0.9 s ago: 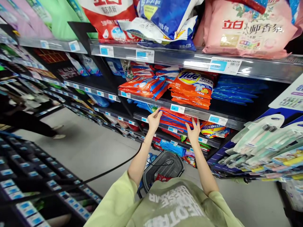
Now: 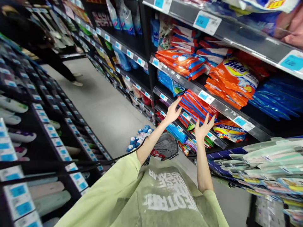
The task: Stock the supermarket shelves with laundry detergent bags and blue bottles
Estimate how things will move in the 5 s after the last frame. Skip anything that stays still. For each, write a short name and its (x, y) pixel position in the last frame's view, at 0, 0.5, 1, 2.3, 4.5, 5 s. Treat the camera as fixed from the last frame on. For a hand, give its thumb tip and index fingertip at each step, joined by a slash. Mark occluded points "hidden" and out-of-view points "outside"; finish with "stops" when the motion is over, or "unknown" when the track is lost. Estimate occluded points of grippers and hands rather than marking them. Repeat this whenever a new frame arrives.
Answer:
red and white Liby detergent bag: (156, 153) (156, 153) (156, 153) hidden (159, 177) (185, 161)
left hand: (181, 107)/(182, 98) (168, 160)/(172, 156) (152, 167)/(155, 164) (152, 178)/(152, 176) unknown
right hand: (199, 119)/(208, 113) (170, 157)/(171, 154) (169, 168)/(170, 167) unknown

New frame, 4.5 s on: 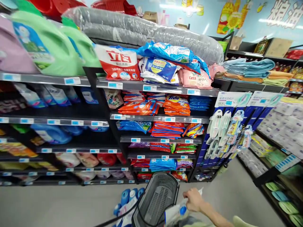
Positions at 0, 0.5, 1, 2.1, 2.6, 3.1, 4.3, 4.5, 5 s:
red and white Liby detergent bag: (180, 212) (190, 168) (202, 166) (224, 164) (206, 177) (184, 166) (210, 162) (203, 156) (190, 160)
right hand: (189, 204)/(188, 203) (200, 167)/(203, 168) (206, 149)/(208, 149) unknown

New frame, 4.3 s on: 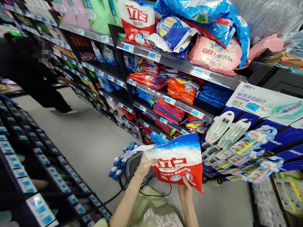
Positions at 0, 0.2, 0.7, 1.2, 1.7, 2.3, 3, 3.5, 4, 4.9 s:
red and white Liby detergent bag: (176, 163) (173, 151) (159, 149) (154, 139) (153, 140) (150, 145) (150, 158) (156, 160) (155, 155) (166, 160)
left hand: (156, 158)/(154, 146) (159, 144)/(157, 139) (148, 133)/(149, 131) (143, 123)/(144, 122) (151, 122)/(153, 122) (150, 128)/(153, 128) (148, 145)/(151, 146) (139, 172)/(151, 157) (146, 154)/(149, 153) (148, 161)/(152, 165)
right hand: (184, 175)/(186, 166) (195, 166)/(188, 159) (181, 160)/(174, 155) (157, 158)/(165, 156) (147, 162)/(154, 160) (148, 167)/(155, 164) (153, 166)/(157, 164) (153, 159)/(157, 159) (126, 172)/(126, 165) (172, 172)/(177, 172)

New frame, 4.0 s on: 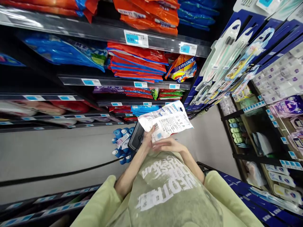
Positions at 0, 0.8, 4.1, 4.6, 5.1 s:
red and white Liby detergent bag: (165, 121) (179, 118) (163, 130) (165, 105) (174, 90)
left hand: (157, 125)/(156, 123) (161, 129)/(166, 130) (144, 115)/(148, 116) (140, 88)/(142, 86) (136, 59)/(144, 67)
right hand: (161, 148)/(152, 144) (198, 121)/(198, 120) unknown

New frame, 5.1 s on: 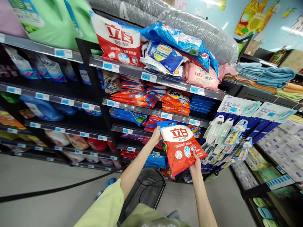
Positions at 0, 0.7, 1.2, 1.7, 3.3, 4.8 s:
red and white Liby detergent bag: (181, 146) (180, 134) (181, 131) (178, 134) (177, 131) (150, 178)
left hand: (161, 124)/(164, 129) (167, 122)/(167, 122) (168, 120)/(165, 117) (161, 125)/(161, 118) unknown
right hand: (193, 150)/(192, 148) (190, 134)/(191, 133) (188, 130)/(188, 130) (182, 138)/(183, 136) (179, 133)/(182, 133) (185, 165)/(183, 163)

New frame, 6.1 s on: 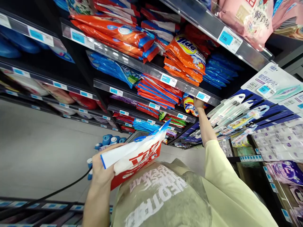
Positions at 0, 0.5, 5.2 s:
red and white Liby detergent bag: (137, 153) (126, 163) (176, 100)
left hand: (124, 155)/(122, 146) (117, 164)/(116, 156) (169, 89)/(168, 83)
right hand: (195, 96)/(194, 98) (182, 103)/(190, 98) (185, 98)/(182, 99)

